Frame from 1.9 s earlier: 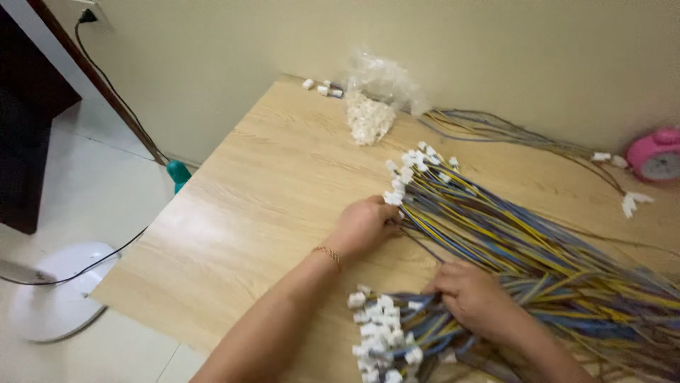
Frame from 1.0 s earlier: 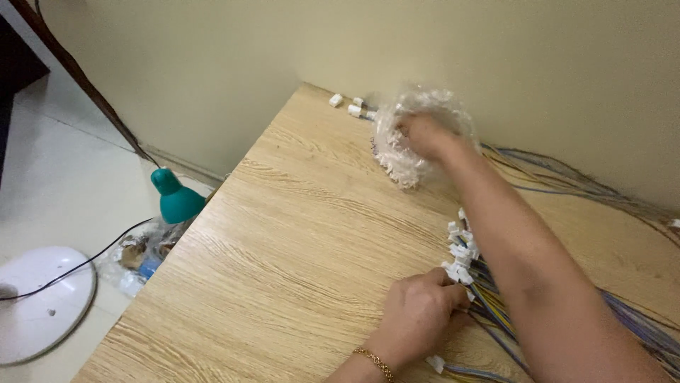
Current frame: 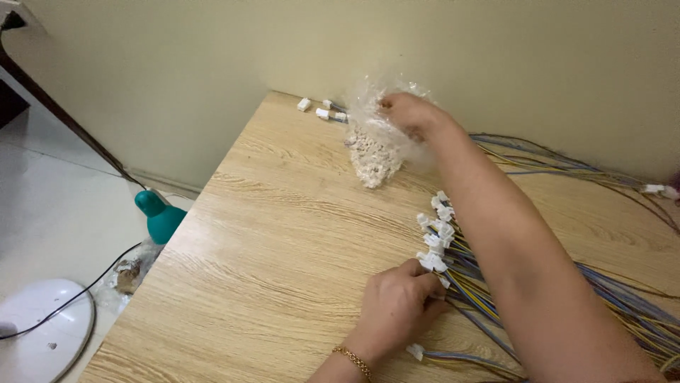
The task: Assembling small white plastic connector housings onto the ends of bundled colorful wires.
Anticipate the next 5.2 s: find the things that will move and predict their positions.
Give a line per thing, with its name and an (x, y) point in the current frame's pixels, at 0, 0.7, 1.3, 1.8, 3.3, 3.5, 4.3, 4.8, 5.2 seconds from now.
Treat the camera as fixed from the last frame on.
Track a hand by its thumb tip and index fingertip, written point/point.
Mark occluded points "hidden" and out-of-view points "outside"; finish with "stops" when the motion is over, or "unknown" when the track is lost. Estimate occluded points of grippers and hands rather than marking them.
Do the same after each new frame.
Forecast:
clear plastic bag of white clips: (382, 136) (407, 136) stops
handful of small white clips: hidden (604, 192) (639, 237) (625, 222) stops
three-wire harness with white connector: (446, 285) (445, 294) (448, 297) (458, 304) (426, 288) (432, 286) (443, 287) (463, 297) (651, 334)
left hand: (445, 306)/(437, 294) (449, 311)/(438, 300) (452, 315)/(443, 302) (451, 320)/(454, 308) (418, 285)/(427, 276) (423, 286)/(431, 275) (439, 292)/(444, 284) (460, 288)/(467, 288) outside
right hand: (377, 116)/(379, 106) (574, 168)/(570, 181) (616, 199)/(614, 202) (675, 183)/(639, 194) (448, 332)/(439, 322) (435, 329)/(422, 328) (443, 304)/(435, 309) (534, 296)/(508, 288) (623, 382)/(620, 372)

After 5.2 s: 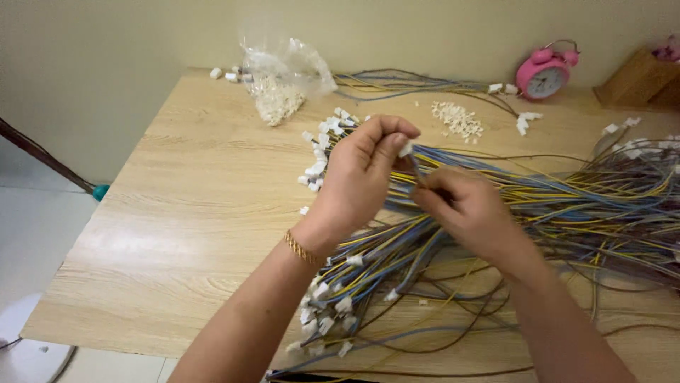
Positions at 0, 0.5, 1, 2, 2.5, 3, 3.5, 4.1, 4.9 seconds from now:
three-wire harness with white connector: (407, 150) (354, 184) (341, 192) (332, 187) (334, 188) (331, 187) (330, 186) (326, 185) (340, 191)
left hand: (402, 138)/(414, 137) (349, 175)/(357, 174) (336, 188)/(346, 188) (329, 195)/(328, 184) (331, 197)/(329, 188) (329, 195)/(327, 186) (327, 194)/(325, 185) (323, 192)/(320, 185) (338, 202)/(342, 192)
right hand: (417, 196)/(422, 195) (366, 202)/(366, 199) (354, 187)/(358, 182) (353, 184)/(348, 179) (350, 187)/(351, 181) (345, 191)/(347, 185) (352, 189)/(344, 184) (357, 190)/(352, 185) (352, 185)/(355, 181)

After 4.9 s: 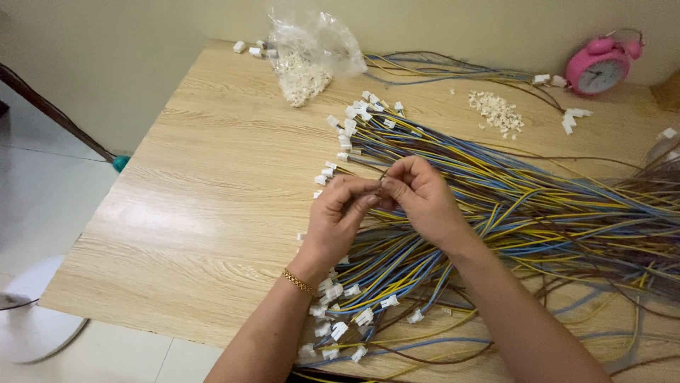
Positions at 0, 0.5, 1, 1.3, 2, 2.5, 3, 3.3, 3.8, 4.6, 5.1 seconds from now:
three-wire harness with white connector: (374, 186) (366, 188) (364, 182) (352, 179) (369, 187) (365, 186) (366, 186) (367, 187) (366, 185) (369, 190) (347, 182)
left hand: (372, 197)/(377, 188) (372, 197)/(369, 190) (360, 188)/(362, 180) (347, 180)/(345, 160) (364, 191)/(367, 183) (359, 188)/(363, 180) (361, 190)/(364, 181) (363, 192)/(365, 184) (360, 190)/(363, 181) (366, 196)/(366, 189) (345, 184)/(347, 180)
right hand: (387, 180)/(390, 176) (380, 179)/(379, 180) (379, 184)/(372, 175) (383, 191)/(375, 181) (380, 192)/(375, 194) (380, 187)/(377, 189) (376, 192)/(375, 191) (377, 192)/(377, 193) (380, 189)/(373, 190) (379, 192)/(378, 195) (466, 144)/(462, 141)

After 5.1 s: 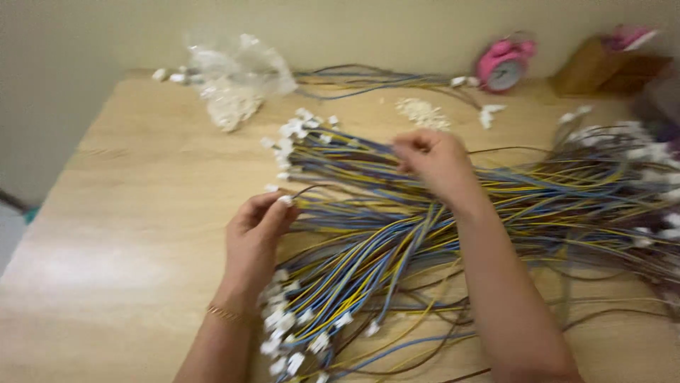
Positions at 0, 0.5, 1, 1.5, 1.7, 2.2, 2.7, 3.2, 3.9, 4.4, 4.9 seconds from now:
three-wire harness with white connector: (286, 200) (290, 199) (294, 194) (289, 197) (287, 197) (292, 198) (302, 204) stops
small white retainer clip: hidden hidden (352, 152) (306, 221) (311, 222) (308, 221) (311, 209) hidden hidden hidden hidden
left hand: (284, 203)/(286, 198) (282, 203)/(283, 197) (286, 196)/(289, 192) (281, 199)/(285, 192) (280, 199)/(284, 193) (282, 199)/(287, 193) (297, 207)/(295, 199) (302, 212)/(302, 203) stops
right hand: (396, 148)/(393, 146) (409, 135)/(417, 129) (356, 150)/(349, 154) (314, 222)/(304, 215) (316, 222)/(311, 218) (317, 220)/(308, 216) (318, 208)/(311, 208) stops

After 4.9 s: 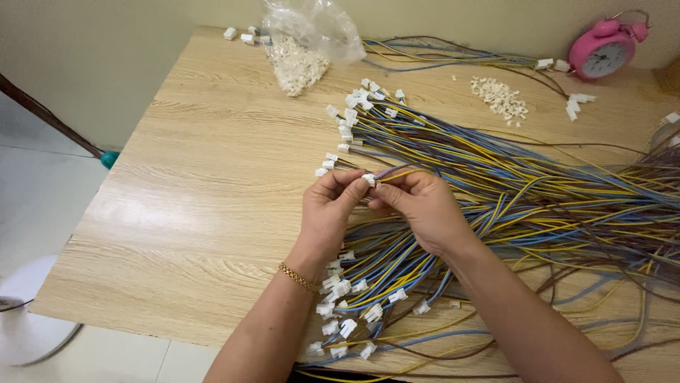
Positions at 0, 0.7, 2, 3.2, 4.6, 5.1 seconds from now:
three-wire harness with white connector: (369, 180) (368, 179) (369, 184) (346, 177) hidden hidden
small white retainer clip: hidden hidden hidden hidden (351, 206) (360, 193)
left hand: (363, 183)/(364, 176) (361, 183)/(362, 176) (363, 187)/(363, 179) (333, 182)/(336, 192) (336, 183)/(342, 170) (334, 179)/(339, 173)
right hand: (382, 186)/(375, 183) (386, 184)/(378, 183) (380, 187)/(374, 185) (499, 133)/(513, 138) (353, 211)/(348, 202) (361, 200)/(360, 193)

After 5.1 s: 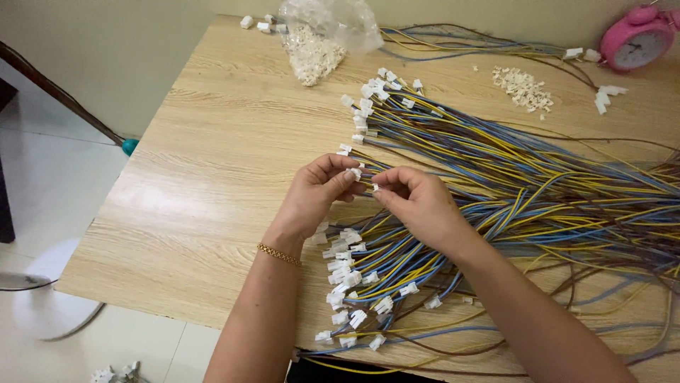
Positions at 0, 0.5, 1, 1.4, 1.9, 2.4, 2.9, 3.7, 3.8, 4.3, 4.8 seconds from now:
three-wire harness with white connector: (355, 174) (359, 173) (368, 182) (362, 172) (364, 173) (342, 227) hidden hidden hidden hidden hidden
three-wire harness with white connector: hidden hidden hidden hidden hidden hidden (335, 188) (356, 177) (356, 176) (365, 179) (363, 177)
small white retainer clip: (376, 187) (380, 178) (390, 171) (380, 183) (379, 185) (377, 187) (370, 209) (380, 180) (377, 183) (391, 168) (378, 183)
left hand: (351, 173)/(356, 167) (354, 171)/(358, 167) (368, 182)/(373, 177) (358, 171)/(361, 166) (359, 172)/(363, 165) (334, 224)/(343, 221) (335, 194)/(336, 184) (348, 170)/(356, 172) (350, 168)/(356, 172) (360, 169)/(367, 177) (356, 168)/(363, 172)
right hand: (378, 194)/(377, 187) (381, 186)/(379, 174) (393, 177)/(391, 167) (382, 187)/(377, 179) (382, 188)/(377, 182) (384, 182)/(380, 177) (374, 214)/(368, 211) (381, 186)/(381, 174) (379, 186)/(380, 174) (391, 173)/(393, 163) (379, 190)/(377, 182)

